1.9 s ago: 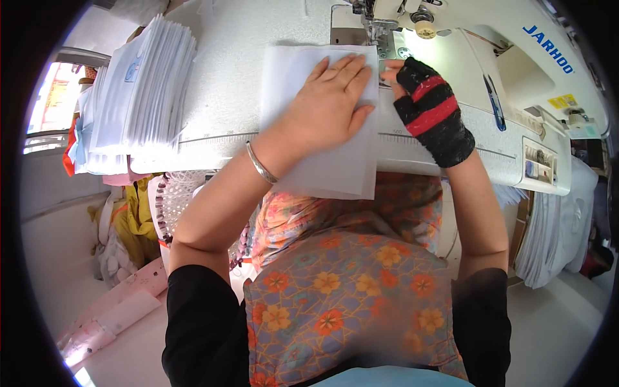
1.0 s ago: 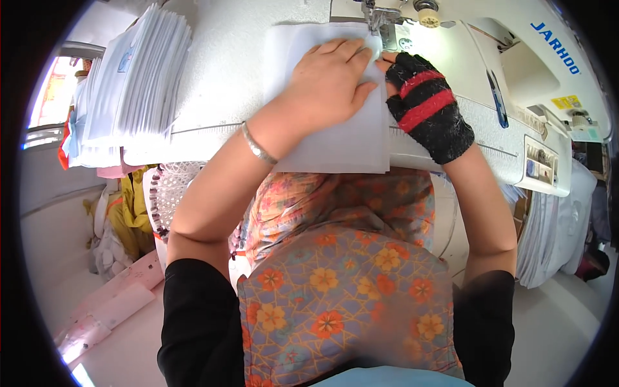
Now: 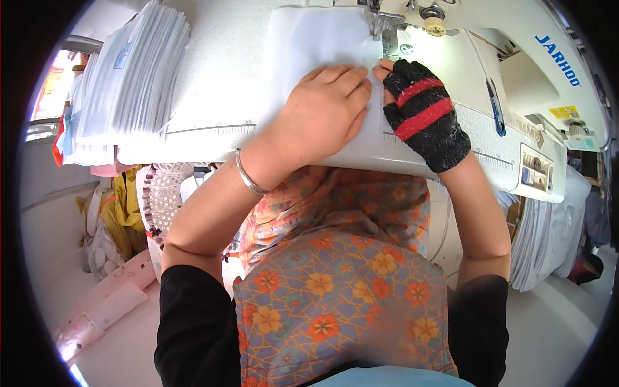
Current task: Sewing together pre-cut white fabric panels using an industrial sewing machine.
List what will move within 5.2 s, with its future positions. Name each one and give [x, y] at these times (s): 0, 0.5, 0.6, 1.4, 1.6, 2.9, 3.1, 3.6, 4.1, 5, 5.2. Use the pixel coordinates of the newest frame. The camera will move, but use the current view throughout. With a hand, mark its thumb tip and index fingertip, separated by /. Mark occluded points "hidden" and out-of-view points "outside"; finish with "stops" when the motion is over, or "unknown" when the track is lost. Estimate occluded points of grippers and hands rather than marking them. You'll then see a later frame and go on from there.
plain white fabric panel: [324, 77] [325, 31] [327, 25] [309, 13] [294, 51] [303, 33] [303, 32] [305, 28] [316, 77] [341, 84] [341, 70]
left hand: [360, 109]/[367, 87] [347, 81]/[366, 68] [346, 73]/[365, 61] [341, 44]/[340, 40] [350, 60]/[352, 45] [354, 58]/[363, 49] [353, 52]/[365, 40] [354, 54]/[364, 42] [345, 54]/[353, 48] [368, 82]/[367, 48] [363, 80]/[366, 51]
right hand: [392, 91]/[376, 70] [392, 90]/[377, 67] [392, 87]/[378, 64] [395, 77]/[381, 58] [392, 82]/[374, 61] [395, 85]/[376, 57] [394, 81]/[378, 55] [394, 78]/[381, 58] [385, 72]/[374, 57] [391, 83]/[378, 67] [389, 81]/[377, 64]

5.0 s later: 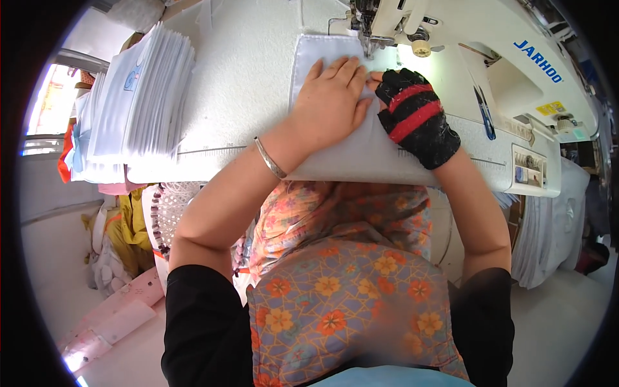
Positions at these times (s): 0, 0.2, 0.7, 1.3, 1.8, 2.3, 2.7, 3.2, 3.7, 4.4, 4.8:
plain white fabric panel: [340, 104] [340, 91] [330, 48] [313, 45] [304, 52] [306, 45] [301, 36] [302, 35] [233, 169] [229, 182] [231, 180]
blue thread snips: [485, 113] [485, 113] [485, 113] [485, 113] [485, 113] [485, 113] [485, 113] [485, 113] [485, 113] [378, 126] [300, 143]
left hand: [365, 102]/[363, 69] [360, 100]/[361, 72] [350, 80]/[359, 65] [352, 87]/[359, 66] [354, 96]/[359, 76] [350, 87]/[358, 73] [343, 68]/[353, 55] [303, 57]/[315, 44] [256, 206]/[254, 182] [253, 210]/[250, 189] [252, 210]/[251, 189]
right hand: [386, 101]/[373, 86] [383, 99]/[372, 83] [376, 108]/[370, 81] [380, 100]/[370, 74] [381, 97]/[371, 77] [381, 97]/[373, 78] [386, 88]/[378, 76] [390, 85]/[381, 77] [395, 80]/[388, 71] [398, 120]/[398, 102] [330, 135]/[323, 116]

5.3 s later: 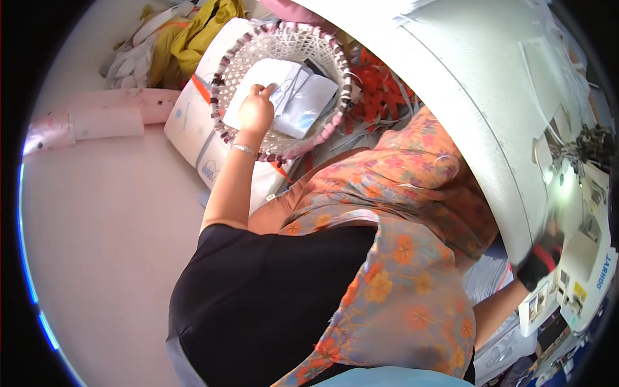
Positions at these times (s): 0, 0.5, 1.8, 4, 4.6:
plain white fabric panel: [259, 92] [283, 88] hidden [277, 87] [277, 87]
white fabric offcut strips: [534, 82] [534, 82] [550, 74] [552, 33] hidden
left hand: [270, 100]/[279, 86] [308, 115]/[304, 106] [540, 118]/[547, 110] [560, 73]/[564, 56] outside
right hand: [550, 226]/[554, 221] [549, 237]/[553, 235] [536, 199]/[549, 182] [562, 221]/[567, 214] [551, 223]/[560, 215]

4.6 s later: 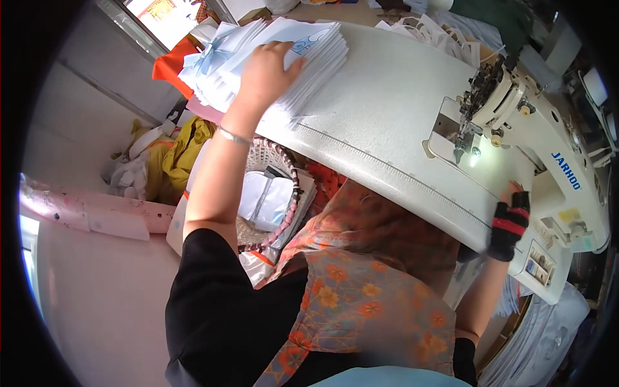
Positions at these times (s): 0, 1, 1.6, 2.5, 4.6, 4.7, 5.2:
white fabric panel with blue cartoon print: [280, 53] [283, 49] [284, 47] [388, 134] [412, 168] [412, 167] [413, 161]
left hand: [302, 61]/[292, 42] [284, 59]/[281, 54] [287, 60]/[277, 56] [406, 148]/[418, 137] [446, 156]/[456, 142] [446, 156]/[456, 143] [443, 174]/[453, 151]
right hand: [506, 195]/[509, 182] [495, 197]/[496, 187] [494, 197]/[495, 187] [491, 193]/[492, 183] [462, 168]/[458, 149] [462, 168]/[457, 150] [462, 170]/[456, 157]

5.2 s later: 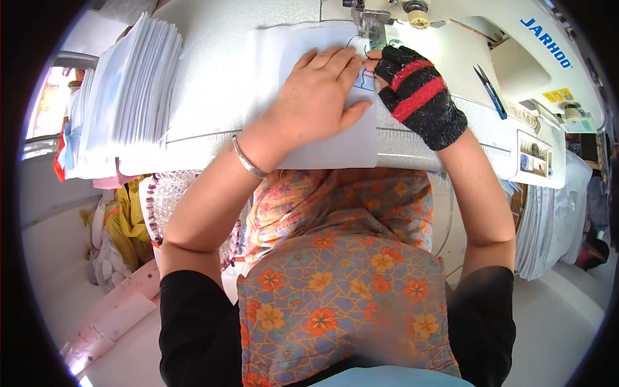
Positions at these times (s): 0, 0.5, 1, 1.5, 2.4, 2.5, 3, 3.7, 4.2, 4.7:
white fabric panel with blue cartoon print: [314, 97] [313, 59] [304, 24] [305, 17] [297, 91] [296, 91] [296, 85] [295, 39] [296, 34] [299, 69]
left hand: [360, 95]/[359, 59] [352, 87]/[356, 67] [335, 54]/[351, 45] [334, 49]/[352, 38] [358, 74]/[357, 47] [358, 73]/[356, 46] [349, 80]/[358, 67] [340, 55]/[354, 44] [340, 50]/[354, 37] [341, 49]/[347, 41]

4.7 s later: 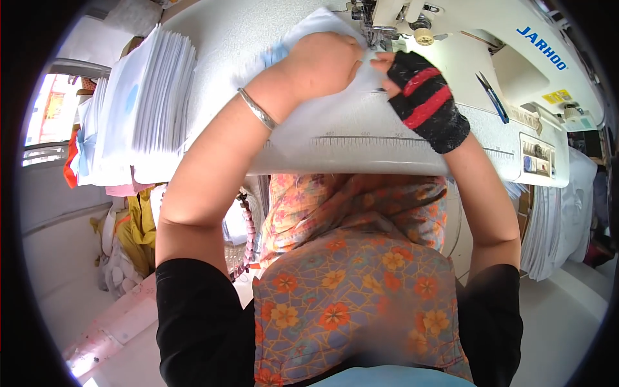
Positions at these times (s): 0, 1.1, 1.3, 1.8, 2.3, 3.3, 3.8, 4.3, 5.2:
white fabric panel with blue cartoon print: [311, 82] [345, 91] [342, 76] [333, 46] [321, 38] [302, 42] [300, 33] [303, 28] [224, 233]
left hand: [350, 63]/[356, 54] [369, 97]/[370, 68] [365, 90]/[369, 66] [355, 74]/[363, 57] [354, 71]/[364, 53] [355, 87]/[366, 68] [346, 63]/[358, 47] [306, 50]/[316, 35] [223, 237]/[219, 224]
right hand: [390, 79]/[380, 67] [393, 88]/[380, 73] [392, 93]/[379, 79] [384, 97]/[374, 74] [385, 91]/[377, 65] [389, 86]/[378, 71] [392, 77]/[385, 63] [396, 75]/[389, 65] [419, 58]/[409, 49]

